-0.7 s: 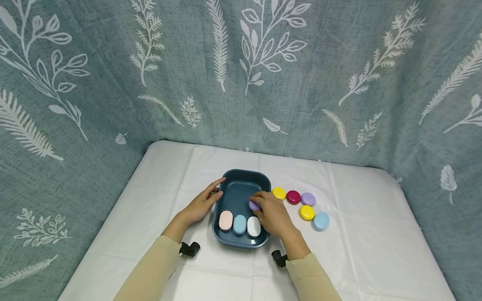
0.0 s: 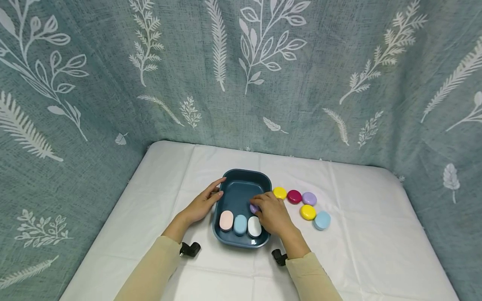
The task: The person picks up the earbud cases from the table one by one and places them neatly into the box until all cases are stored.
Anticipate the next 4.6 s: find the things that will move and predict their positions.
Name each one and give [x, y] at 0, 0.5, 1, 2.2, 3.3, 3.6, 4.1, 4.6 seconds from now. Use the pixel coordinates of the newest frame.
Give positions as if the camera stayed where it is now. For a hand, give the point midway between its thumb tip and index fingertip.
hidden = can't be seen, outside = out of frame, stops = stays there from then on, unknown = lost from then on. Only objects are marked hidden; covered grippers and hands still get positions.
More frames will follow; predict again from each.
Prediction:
round yellow earbud case: [279, 193] [279, 193] [279, 193] [280, 194] [282, 191] [282, 189] [273, 185] [262, 188]
right hand: [257, 204] [258, 203] [257, 202] [281, 189] [283, 189] [284, 187] [274, 184] [264, 188]

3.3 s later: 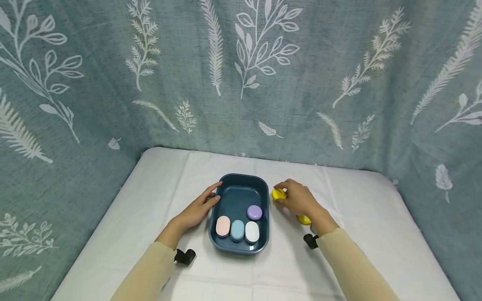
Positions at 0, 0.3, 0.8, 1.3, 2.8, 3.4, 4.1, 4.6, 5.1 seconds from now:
round yellow earbud case: [279, 195] [279, 192] [270, 188] [259, 191] [240, 209] stops
right hand: [279, 193] [280, 190] [271, 187] [261, 191] [243, 207] [242, 208] [243, 206] [254, 197] [280, 187]

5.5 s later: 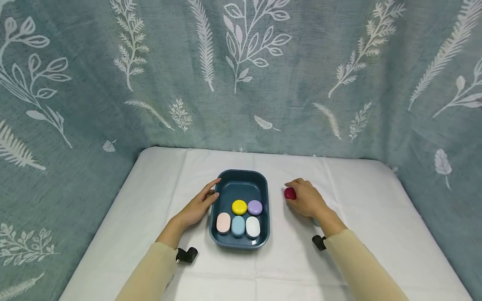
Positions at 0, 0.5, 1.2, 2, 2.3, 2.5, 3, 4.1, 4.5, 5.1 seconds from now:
round crimson earbud case: [290, 193] [291, 194] [282, 185] [246, 186] [240, 186] [235, 188] [227, 196] [226, 203] stops
right hand: [290, 190] [292, 191] [282, 184] [247, 186] [240, 186] [237, 187] [229, 194] [229, 199] [230, 195] [242, 188]

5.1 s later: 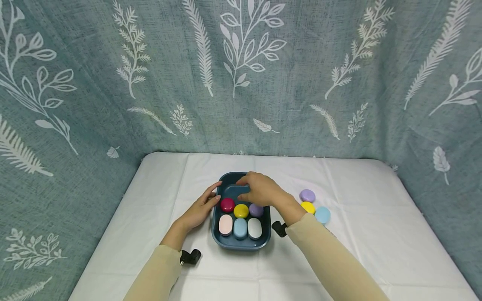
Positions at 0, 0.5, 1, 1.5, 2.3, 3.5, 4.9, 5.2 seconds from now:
round purple earbud case: [307, 196] [307, 196] [307, 196] [307, 196] [305, 194] [287, 184] [255, 188] [254, 191]
right hand: [243, 189] [262, 183] [288, 182] [303, 188] [305, 191] [288, 182] [257, 186] [255, 189]

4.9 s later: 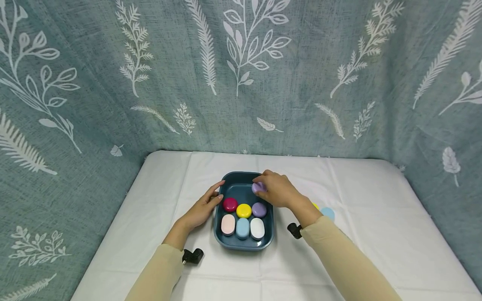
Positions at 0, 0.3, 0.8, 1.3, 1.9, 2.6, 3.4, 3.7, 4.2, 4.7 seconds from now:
right hand: [260, 186] [258, 188] [257, 191] [259, 192] [261, 192] [263, 183] [289, 191] [299, 199] [308, 207] [309, 208]

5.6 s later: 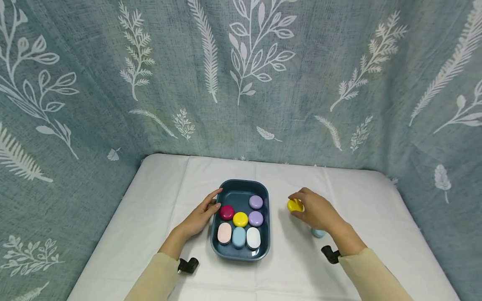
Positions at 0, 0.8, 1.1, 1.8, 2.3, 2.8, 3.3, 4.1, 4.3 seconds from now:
round yellow earbud case: [295, 206] [268, 196] [257, 198] [243, 202] stops
right hand: [295, 204] [268, 196] [257, 197] [245, 200] [243, 202] [243, 203] [245, 202] [258, 201] [268, 201]

